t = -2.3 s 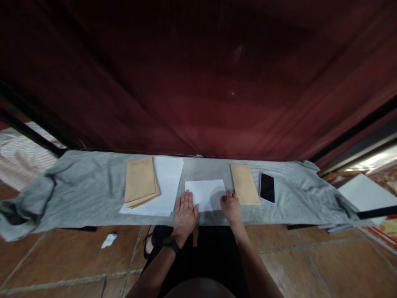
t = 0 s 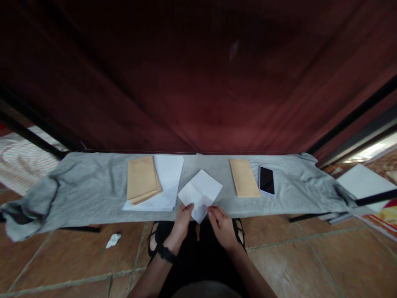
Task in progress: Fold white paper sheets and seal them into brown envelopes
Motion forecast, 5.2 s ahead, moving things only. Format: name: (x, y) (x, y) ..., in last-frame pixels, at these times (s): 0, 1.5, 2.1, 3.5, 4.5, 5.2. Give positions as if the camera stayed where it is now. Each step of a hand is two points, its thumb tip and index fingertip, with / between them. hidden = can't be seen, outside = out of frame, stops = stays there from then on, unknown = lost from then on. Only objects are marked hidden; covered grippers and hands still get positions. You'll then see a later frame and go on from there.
left hand: (195, 204)/(196, 200) (192, 188)/(191, 184) (211, 193)/(208, 183) (210, 189)/(208, 179) (201, 193)/(195, 183) (206, 201)/(206, 189)
right hand: (211, 215)/(205, 211) (210, 196)/(209, 186) (211, 197)/(208, 186) (214, 191)/(217, 181) stops

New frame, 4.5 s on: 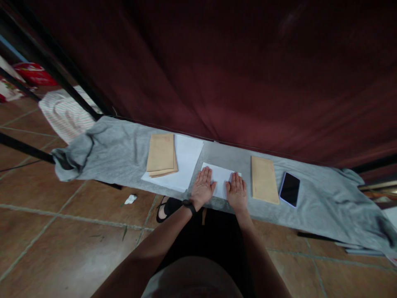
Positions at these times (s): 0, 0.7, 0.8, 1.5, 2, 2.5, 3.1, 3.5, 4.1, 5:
folded white paper sheet: (220, 181) (219, 182) (219, 182) (219, 181) (220, 181) (221, 181) (228, 183) (222, 185) (223, 185) (219, 187)
left hand: (215, 183)/(211, 171) (219, 192)/(220, 180) (219, 192)/(221, 180) (214, 188)/(215, 176) (213, 188)/(211, 175) (213, 188)/(211, 175) (221, 185)/(222, 173) (225, 190)/(229, 183) (214, 185)/(220, 179) (200, 191)/(216, 188)
right hand: (228, 184)/(234, 174) (228, 184)/(234, 175) (229, 183)/(234, 174) (226, 183)/(230, 173) (240, 186)/(239, 180) (238, 188)/(237, 190) (241, 198)/(239, 199) (222, 201)/(219, 203) unknown

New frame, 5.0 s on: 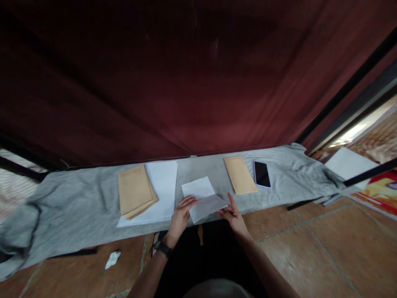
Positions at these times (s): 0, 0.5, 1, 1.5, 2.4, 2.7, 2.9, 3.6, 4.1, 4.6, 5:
folded white paper sheet: (202, 199) (204, 198) (203, 190) (202, 189) (201, 187) stops
left hand: (187, 211)/(200, 202) (188, 213)/(202, 204) (194, 207)/(195, 206) (191, 195)/(191, 197) (190, 189)/(187, 191) (190, 188)/(186, 189) (190, 187)/(187, 189) (190, 187)/(186, 189) (189, 188)/(187, 187) (202, 195)/(199, 186) (200, 199)/(200, 186)
right hand: (221, 210)/(221, 199) (226, 209)/(218, 205) (220, 202)/(219, 205) (217, 191)/(218, 195) (214, 184)/(218, 188) (213, 182)/(218, 186) (214, 182)/(218, 186) (203, 190)/(203, 182) (203, 193)/(203, 183) (205, 189)/(203, 181) (193, 188)/(192, 181)

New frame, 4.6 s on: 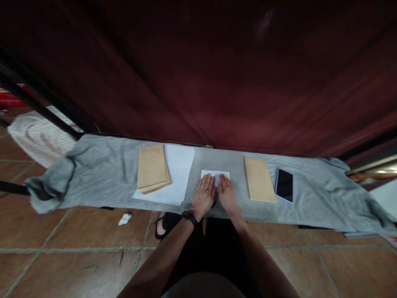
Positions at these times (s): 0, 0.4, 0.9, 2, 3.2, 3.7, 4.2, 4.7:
right hand: (218, 184)/(217, 176) (207, 179)/(206, 172) (219, 184)/(223, 173) (223, 184)/(225, 174) (221, 193)/(227, 181) (223, 193)/(228, 182) stops

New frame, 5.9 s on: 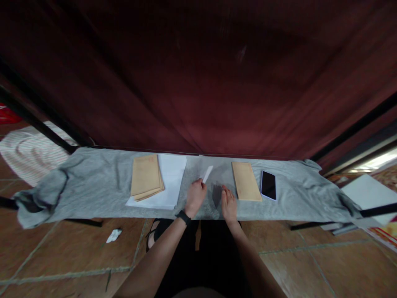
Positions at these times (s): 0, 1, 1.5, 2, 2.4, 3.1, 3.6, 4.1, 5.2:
folded white paper sheet: (207, 175) (203, 189) (203, 188) (203, 187) (203, 187) stops
left hand: (204, 185)/(206, 186) (195, 194)/(191, 185) (194, 193)/(192, 185) (209, 193)/(207, 184) (202, 192)/(199, 182) (203, 193)/(202, 182) (206, 193)/(207, 183) (204, 193)/(202, 182) (195, 195)/(196, 184)
right hand: (224, 193)/(222, 187) (217, 189)/(217, 182) (204, 192)/(206, 183) (208, 195)/(208, 183) (209, 193)/(209, 185) (210, 192)/(213, 182) (211, 193)/(214, 182) (211, 192)/(215, 182) (195, 191)/(197, 183)

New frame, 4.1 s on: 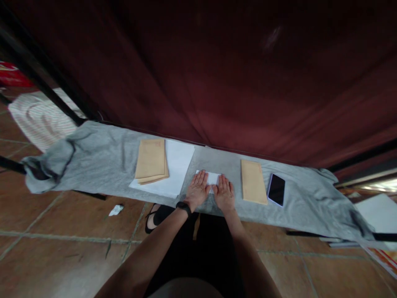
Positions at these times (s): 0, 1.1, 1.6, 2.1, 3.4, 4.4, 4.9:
left hand: (209, 187)/(207, 175) (199, 188)/(201, 176) (203, 185)/(200, 174) (209, 186)/(207, 175) (223, 193)/(226, 185) (200, 184)/(199, 175) (210, 177)/(208, 173)
right hand: (215, 187)/(221, 177) (200, 183)/(202, 175) (213, 185)/(216, 176) (219, 195)/(219, 184) (220, 202)/(219, 192) (219, 198)/(218, 188) (213, 194)/(216, 181)

